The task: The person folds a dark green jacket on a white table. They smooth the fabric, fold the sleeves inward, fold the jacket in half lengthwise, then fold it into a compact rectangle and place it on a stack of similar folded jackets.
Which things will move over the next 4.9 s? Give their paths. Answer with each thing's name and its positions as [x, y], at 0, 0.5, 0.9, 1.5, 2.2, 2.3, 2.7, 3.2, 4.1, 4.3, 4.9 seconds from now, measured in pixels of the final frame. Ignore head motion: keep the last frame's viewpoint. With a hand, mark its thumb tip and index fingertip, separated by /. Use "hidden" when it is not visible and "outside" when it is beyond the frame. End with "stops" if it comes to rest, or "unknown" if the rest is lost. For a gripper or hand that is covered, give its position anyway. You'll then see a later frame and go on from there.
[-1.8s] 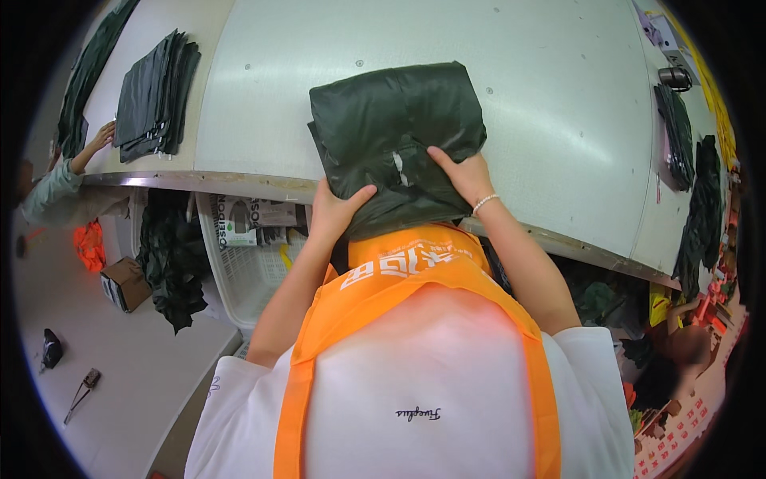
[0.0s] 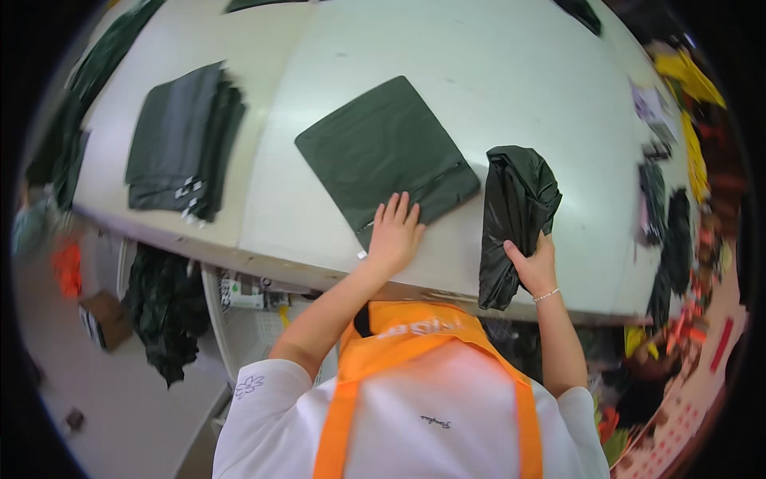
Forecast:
folded dark green jacket: [518, 218] [545, 310] [463, 276] [485, 231] [477, 270] [475, 290] [489, 254] [495, 250] [454, 235] [463, 227] [466, 236]
dark green packaging bag with printed front: [385, 158] [502, 215] [530, 221] [536, 185] [530, 244] [561, 256] [579, 226] [582, 235] [526, 207] [525, 203] [530, 199]
left hand: [412, 219]/[410, 197] [459, 229]/[460, 219] [478, 199]/[468, 198] [438, 204]/[428, 212] [508, 214]/[505, 208] [509, 245]/[510, 242] [459, 262]/[470, 224] [458, 257]/[479, 230] [437, 225]/[444, 219] [438, 230]/[452, 226] [437, 232]/[451, 230]
right hand: [507, 244]/[520, 219] [534, 321]/[549, 305] [484, 320]/[482, 280] [491, 249]/[503, 216] [469, 262]/[475, 234] [469, 259]/[471, 242] [509, 224]/[519, 216] [523, 199]/[537, 183] [475, 216]/[479, 204] [486, 188]/[486, 187] [488, 164]/[500, 146]

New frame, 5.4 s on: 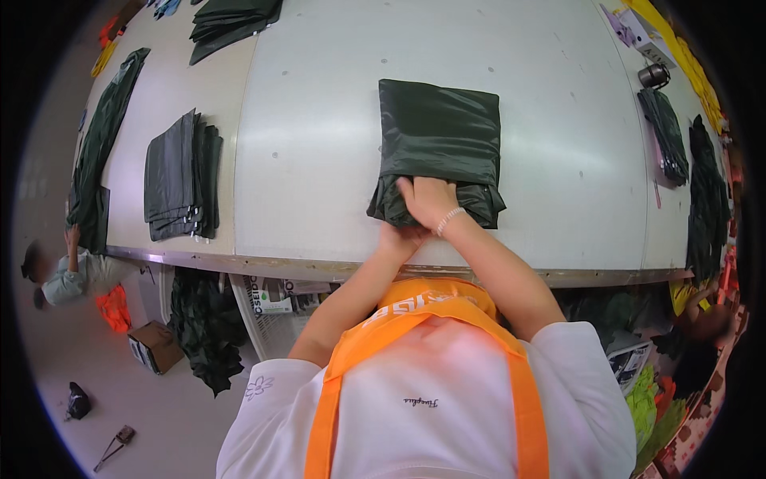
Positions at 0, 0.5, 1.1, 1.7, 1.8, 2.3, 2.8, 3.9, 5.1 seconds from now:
folded dark green jacket: [461, 204] [444, 171] [530, 177] [532, 183] [527, 183] hidden hidden hidden hidden
dark green packaging bag with printed front: [439, 138] [437, 127] [460, 135] [465, 133] [460, 130] [468, 161] [476, 165] [431, 207] [432, 223]
left hand: [395, 198]/[420, 192] [415, 209]/[423, 215] [483, 179]/[522, 155] [491, 180]/[531, 163] [484, 181]/[525, 167] [494, 225]/[510, 218] [511, 210]/[530, 198] [485, 272]/[497, 252] [471, 199]/[479, 172]
right hand: [401, 182]/[412, 163] [462, 208]/[454, 208] [490, 205]/[478, 219] [486, 208]/[491, 206] [492, 212]/[497, 214] [518, 249]/[526, 243] [465, 263]/[463, 260] [500, 279]/[498, 279] [486, 195]/[490, 195]

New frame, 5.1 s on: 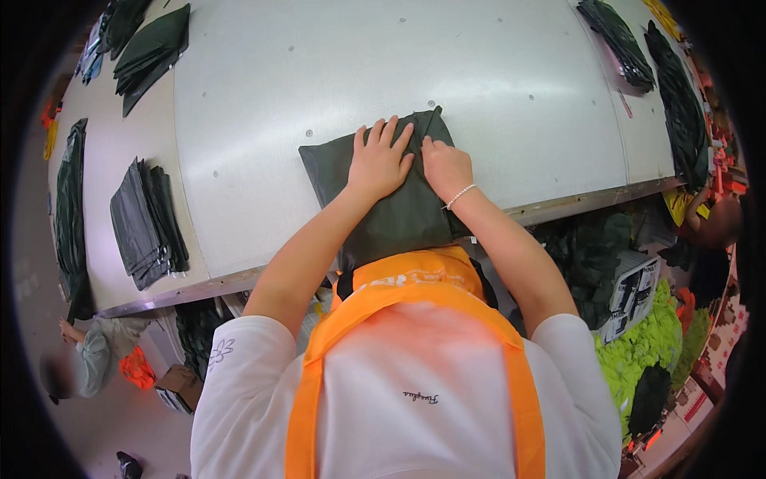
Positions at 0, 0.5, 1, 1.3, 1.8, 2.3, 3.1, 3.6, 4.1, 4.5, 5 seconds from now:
dark green packaging bag with printed front: [385, 192] [400, 192] [401, 189] [396, 184] [428, 153] [318, 314] [298, 279] hidden hidden hidden hidden
dark green hooded jacket: hidden hidden hidden hidden hidden hidden hidden [603, 229] [613, 227] [659, 239] [655, 269]
left hand: [409, 156]/[409, 126] [409, 123]/[404, 115] [411, 113]/[403, 117] [408, 110]/[400, 115] [394, 185]/[354, 161] [323, 357]/[304, 374] [345, 283]/[337, 275] [563, 178]/[570, 155] [561, 170]/[578, 155] [597, 227]/[605, 204] [668, 294]/[665, 293]
right hand: [424, 147]/[429, 146] [421, 114]/[418, 115] [435, 161]/[438, 161] [450, 245]/[451, 245] [480, 160]/[480, 157] [329, 309]/[302, 269] [467, 261]/[471, 260] [546, 252]/[543, 254] [587, 258]/[587, 264] [626, 267]/[635, 256] [590, 306]/[582, 294]

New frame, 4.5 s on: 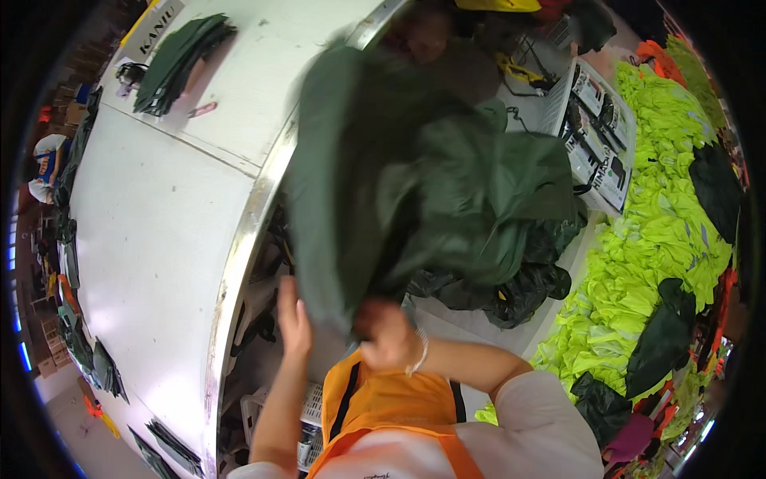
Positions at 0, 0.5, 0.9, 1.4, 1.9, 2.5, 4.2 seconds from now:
dark green hooded jacket: [413, 192] [262, 416] [242, 452] [253, 398] [217, 397] [249, 468] [153, 389]
left hand: [314, 306]/[286, 280] [259, 472]/[276, 463] outside [193, 421]/[196, 406] [185, 430]/[181, 416] unknown
right hand: [358, 345]/[345, 326] [379, 405]/[366, 391] [276, 308]/[260, 306] unknown

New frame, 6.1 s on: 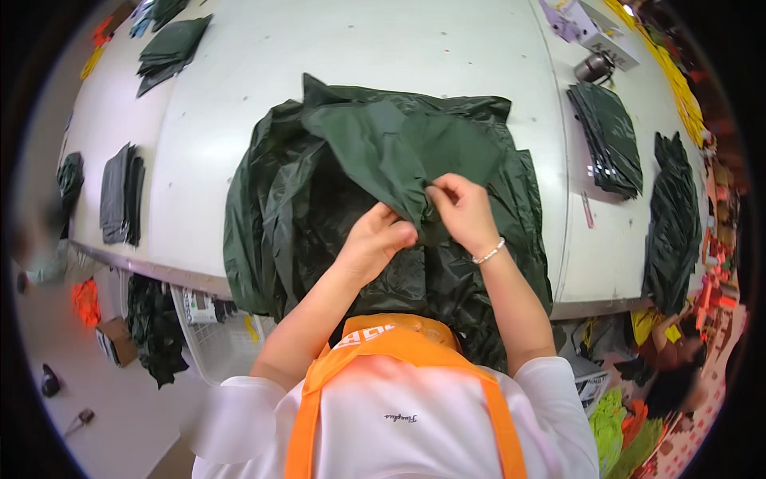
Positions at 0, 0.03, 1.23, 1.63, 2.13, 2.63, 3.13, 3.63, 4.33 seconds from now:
dark green hooded jacket: [389, 216] [387, 216] [382, 213] [385, 205] [386, 207] [387, 197] [389, 204] [391, 208] [401, 202]
left hand: [398, 213]/[406, 203] [412, 223]/[413, 211] [296, 140]/[286, 144] [372, 228]/[377, 208] [361, 237]/[375, 227] [366, 239]/[385, 226] [379, 243]/[384, 236] [342, 196]/[340, 167] [307, 160]/[307, 155]
right hand: [430, 192]/[434, 189] [432, 188]/[435, 187] [499, 178]/[502, 178] [477, 171]/[483, 170] [495, 162]/[495, 168] [537, 135]/[527, 135] [505, 157]/[510, 170] [509, 156]/[514, 166] [533, 159]/[537, 152]

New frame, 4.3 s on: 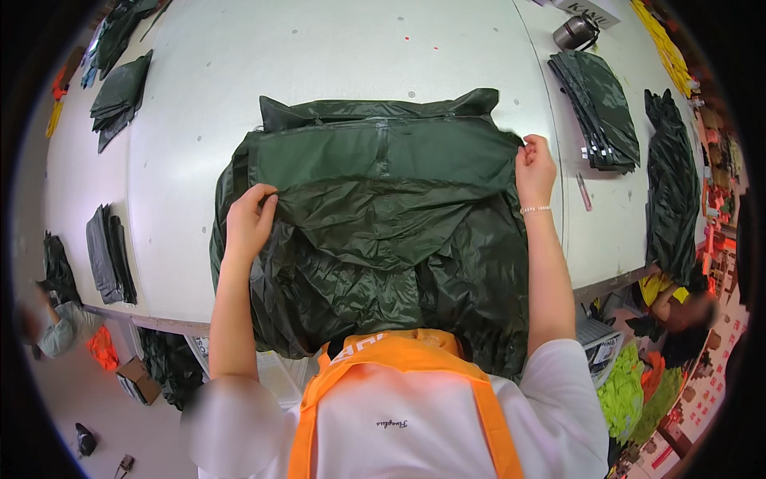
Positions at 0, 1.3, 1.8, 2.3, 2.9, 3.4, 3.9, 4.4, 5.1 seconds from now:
dark green hooded jacket: [381, 228] [355, 227] [348, 231] [343, 228] [344, 231] [366, 220] [378, 219] stops
small metal thread snips: hidden [351, 97] [338, 147] [334, 133] [326, 137] [422, 107] [414, 127] [405, 124] [415, 111]
left hand: [272, 201]/[272, 196] [308, 144]/[306, 139] [305, 138]/[309, 133] [312, 144]/[306, 138] [313, 144]/[308, 139] [270, 127]/[256, 109] [382, 125]/[380, 122] [380, 123]/[379, 122] [373, 119]/[370, 113]
right hand: [520, 149]/[525, 142] [334, 116]/[333, 113] [315, 153]/[310, 147] [333, 135]/[347, 137] [325, 145]/[334, 151] [404, 113]/[409, 112] [412, 134]/[415, 122] [405, 131]/[404, 120] [420, 118]/[422, 107]

